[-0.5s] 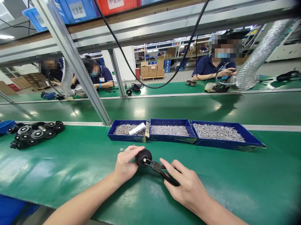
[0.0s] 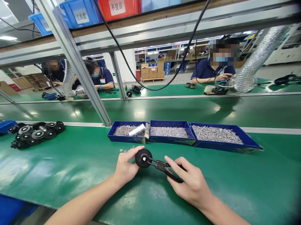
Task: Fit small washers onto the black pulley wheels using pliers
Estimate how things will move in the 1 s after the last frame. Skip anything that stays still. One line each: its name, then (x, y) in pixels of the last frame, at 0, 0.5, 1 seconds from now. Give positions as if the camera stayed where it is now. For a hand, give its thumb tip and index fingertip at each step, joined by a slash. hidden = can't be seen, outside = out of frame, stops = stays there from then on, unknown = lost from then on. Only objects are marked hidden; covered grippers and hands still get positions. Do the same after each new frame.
right hand: (172, 169)/(164, 157) (170, 171)/(162, 159) (170, 176)/(161, 160)

